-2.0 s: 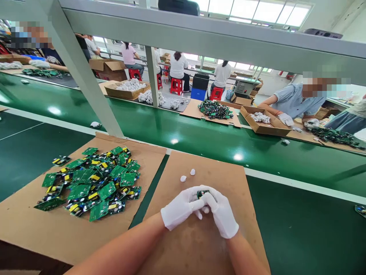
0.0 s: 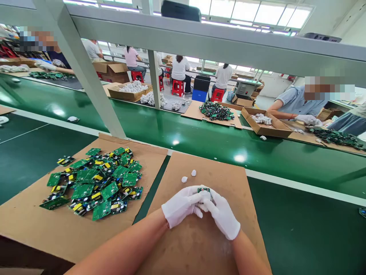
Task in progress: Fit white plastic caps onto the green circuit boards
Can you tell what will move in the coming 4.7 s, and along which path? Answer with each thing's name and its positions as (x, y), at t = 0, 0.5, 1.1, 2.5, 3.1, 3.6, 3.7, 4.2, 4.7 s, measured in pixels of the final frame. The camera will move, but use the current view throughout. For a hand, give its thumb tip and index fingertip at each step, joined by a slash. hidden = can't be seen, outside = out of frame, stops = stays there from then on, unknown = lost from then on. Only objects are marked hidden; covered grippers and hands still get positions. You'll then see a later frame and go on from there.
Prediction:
green circuit board: (204, 191) (200, 187) (184, 145) (134, 138) stops
green circuit board: hidden hidden hidden (181, 190) (192, 224) (195, 217) stops
white plastic cap: (205, 196) (200, 193) hidden (134, 136) stops
left hand: (208, 192)/(214, 198) (206, 192)/(208, 187) (188, 146)/(184, 142) (179, 182)/(182, 184) (190, 233)/(199, 221) (194, 223)/(199, 215) (194, 223)/(200, 215) (193, 227)/(200, 218) (194, 222)/(200, 217)
right hand: (204, 195)/(197, 189) (211, 189)/(203, 182) (202, 193)/(197, 186) (201, 193)/(199, 186) (191, 182)/(187, 180) (206, 213)/(208, 192) (208, 216)/(210, 195) (207, 212)/(208, 190) (208, 205)/(208, 187)

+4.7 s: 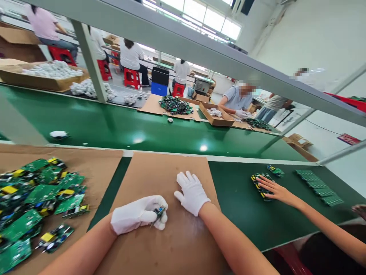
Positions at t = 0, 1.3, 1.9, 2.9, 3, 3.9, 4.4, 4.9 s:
green circuit board: (160, 212) (157, 190) (157, 191) (161, 194) (161, 194) (160, 191) (160, 192) (161, 197)
left hand: (158, 217)/(166, 210) (161, 198)/(163, 182) (160, 192)/(166, 190) (162, 195)/(168, 195) (162, 196)/(166, 197) (162, 191)/(167, 194) (161, 190)/(166, 194) (158, 194)/(164, 195)
right hand: (175, 197)/(174, 180) (166, 194)/(167, 189) (164, 196)/(162, 185) (159, 198)/(162, 179) (159, 198)/(161, 182) (163, 191)/(159, 183) (162, 191)/(158, 185) (168, 187)/(161, 182)

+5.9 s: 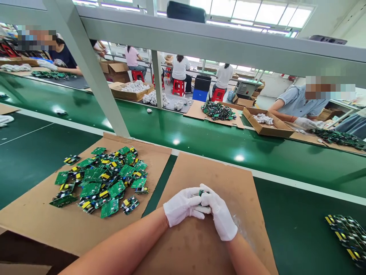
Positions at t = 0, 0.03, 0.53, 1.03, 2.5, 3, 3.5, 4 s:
green circuit board: (203, 196) (204, 195) (204, 193) (203, 194) (201, 192) (200, 172) (200, 155) (200, 142)
white plastic cap: (205, 199) (205, 199) (204, 199) hidden hidden hidden hidden (200, 140)

